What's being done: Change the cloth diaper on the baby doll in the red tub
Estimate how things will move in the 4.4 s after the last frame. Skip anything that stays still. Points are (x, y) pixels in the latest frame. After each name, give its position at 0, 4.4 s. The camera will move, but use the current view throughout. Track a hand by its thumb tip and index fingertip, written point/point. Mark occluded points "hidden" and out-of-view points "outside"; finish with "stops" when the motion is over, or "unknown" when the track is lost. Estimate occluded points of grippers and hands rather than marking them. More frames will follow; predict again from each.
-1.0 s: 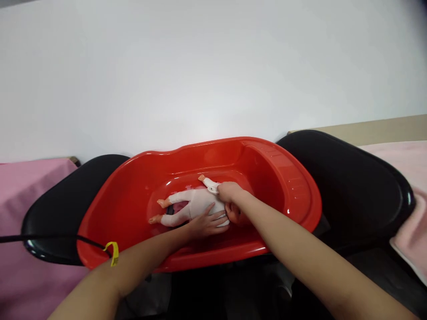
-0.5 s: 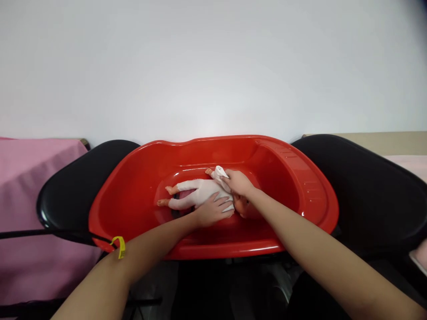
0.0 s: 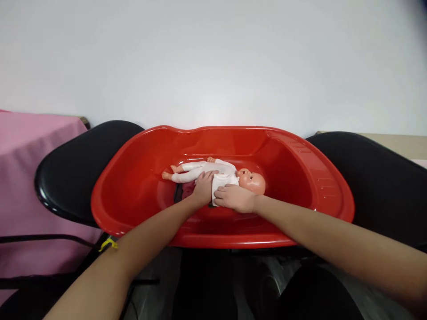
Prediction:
baby doll with white body: (218, 176) (213, 166)
small white cloth: (218, 191) (210, 172)
left hand: (218, 183)/(221, 177) (206, 162)/(209, 158)
right hand: (221, 201)/(217, 203) (218, 183)/(218, 189)

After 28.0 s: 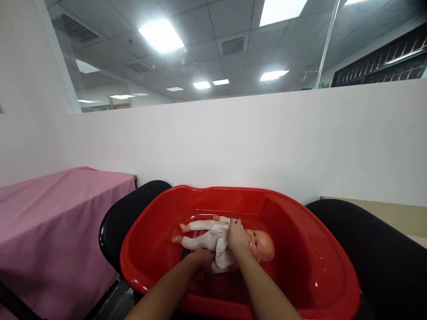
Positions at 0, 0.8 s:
small white cloth: (224, 247) (217, 241)
left hand: (213, 274)/(218, 262) (202, 255)/(207, 235)
right hand: (233, 229)/(229, 225) (225, 239)/(224, 233)

